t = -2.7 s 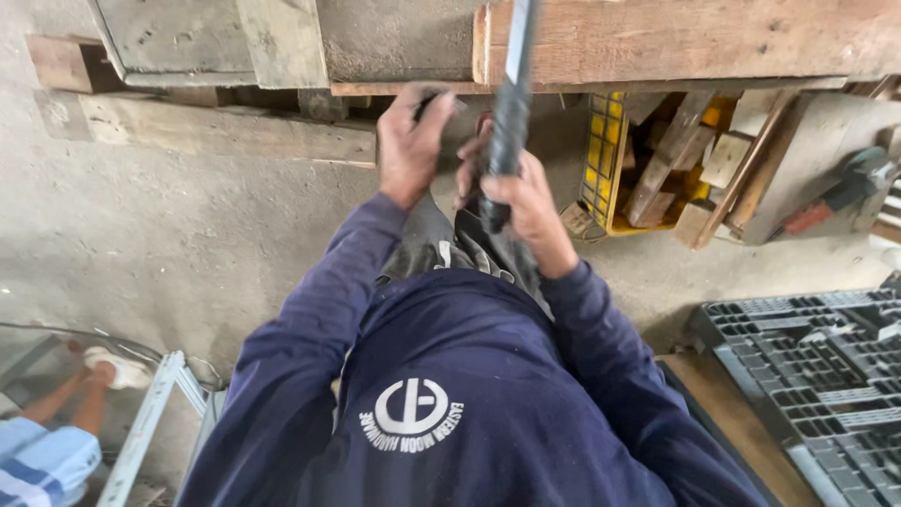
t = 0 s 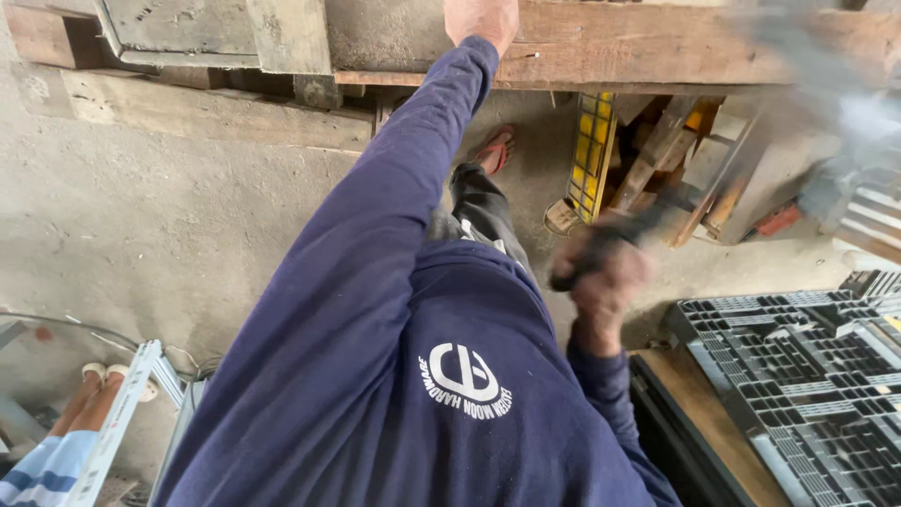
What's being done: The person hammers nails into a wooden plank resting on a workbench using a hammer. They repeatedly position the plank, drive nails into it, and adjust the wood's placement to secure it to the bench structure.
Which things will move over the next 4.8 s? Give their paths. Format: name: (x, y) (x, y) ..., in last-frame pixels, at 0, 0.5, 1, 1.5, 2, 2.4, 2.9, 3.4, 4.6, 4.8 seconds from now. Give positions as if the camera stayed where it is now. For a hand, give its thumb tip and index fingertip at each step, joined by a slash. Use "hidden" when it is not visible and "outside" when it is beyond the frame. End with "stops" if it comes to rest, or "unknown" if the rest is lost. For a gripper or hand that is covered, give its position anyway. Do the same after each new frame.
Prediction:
claw hammer with black taped handle: (690, 190) (696, 183) (592, 102) (553, 127) (804, 29) outside (844, 58) stops
wide reddish wooden plank: (676, 45) (676, 45) (676, 45) (676, 45) (676, 45) (819, 8) (753, 19) (723, 47) (690, 66) (678, 69)
right hand: (604, 262)/(581, 236) (651, 226)/(625, 202) (554, 200)/(551, 193) (530, 197)/(523, 201) (808, 77)/(844, 62) (881, 16)/outside (673, 90)/(709, 53) (661, 95)/(664, 68) (663, 83)/(645, 75) (658, 81)/(641, 69)

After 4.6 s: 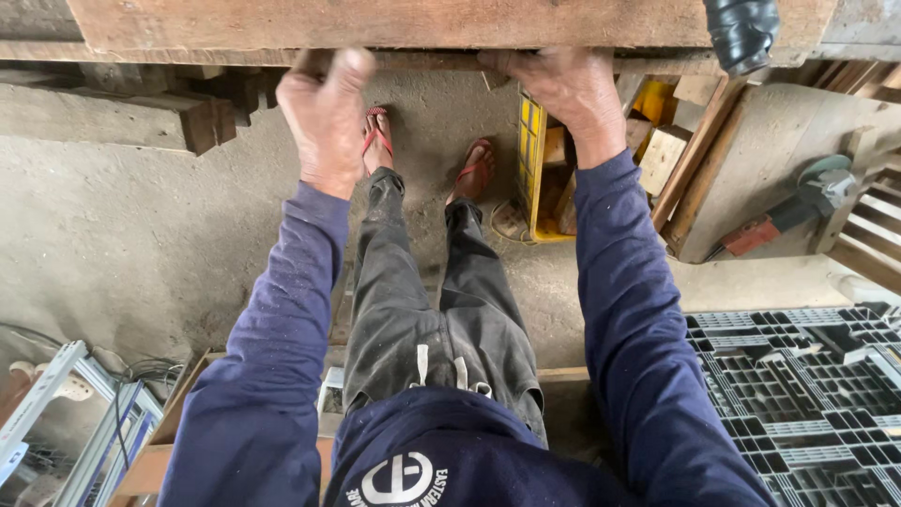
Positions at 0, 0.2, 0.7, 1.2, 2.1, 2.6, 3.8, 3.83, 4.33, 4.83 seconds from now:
wide reddish wooden plank: (458, 23) (456, 29) (475, 44) (481, 44) (482, 32) (501, 25) (414, 23) (414, 23) (434, 29) (437, 38)
bunch of dark nails: hidden (362, 82) (378, 84) (383, 80) (380, 79) hidden (256, 127) (255, 124) hidden hidden
left hand: (358, 54)/(358, 73) (407, 65)/(389, 71) (402, 60)/(381, 50) (404, 57)/(379, 35) (400, 64)/(381, 31) (349, 102)/(309, 68) (264, 90)/(273, 81) (269, 90)/(277, 79) (363, 49)/(373, 65) (356, 46)/(365, 69)
right hand: (526, 56)/(494, 45) (524, 55)/(492, 36) (507, 58)/(517, 10) (568, 63)/(566, 56) (563, 51)/(566, 59) (560, 65)/(562, 46) (332, 77)/(320, 49) (339, 97)/(320, 63) (606, 63)/(599, 85) (576, 59)/(589, 17)

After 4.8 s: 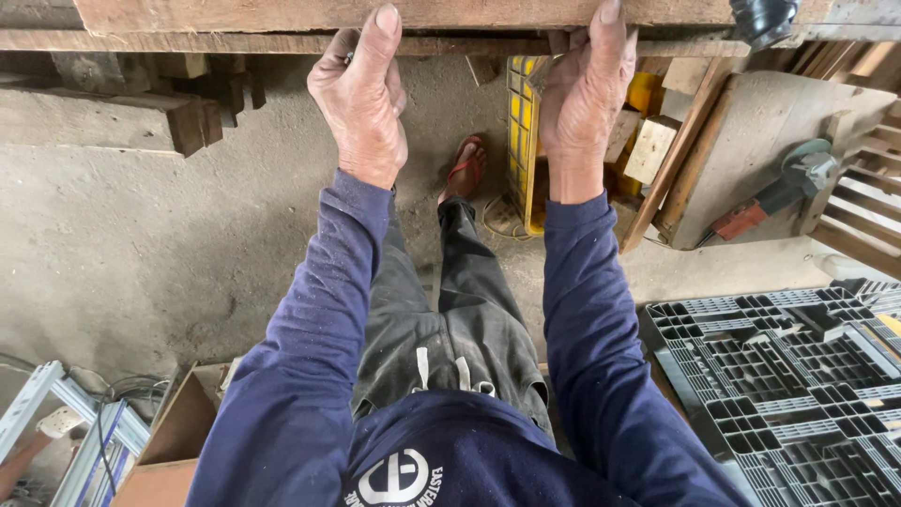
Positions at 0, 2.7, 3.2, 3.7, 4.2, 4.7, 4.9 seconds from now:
wide reddish wooden plank: (458, 14) hidden (433, 1) (437, 5) (442, 9) stops
right hand: (605, 30)/outside (391, 129)/(355, 67) (366, 46)/(367, 35) (511, 80)/(521, 53) (549, 33)/(549, 15) (540, 30)/(537, 14) (536, 32)/(536, 14)

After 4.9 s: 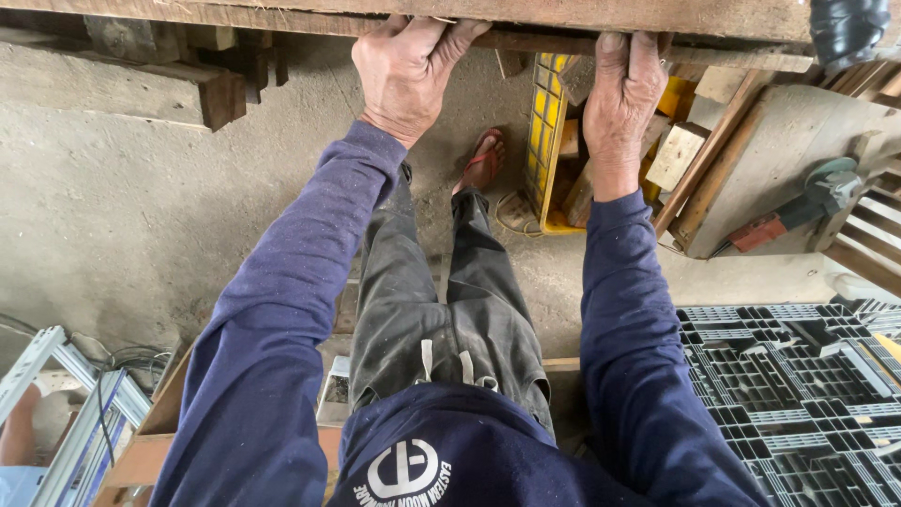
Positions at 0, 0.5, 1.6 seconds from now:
wide reddish wooden plank: (521, 13) (530, 15) (665, 243)
left hand: (477, 23)/(457, 22) (479, 25)/(446, 50) (516, 266)/(534, 247)
right hand: (609, 40)/(609, 21) (611, 39)/(610, 7) (565, 342)/(567, 319)

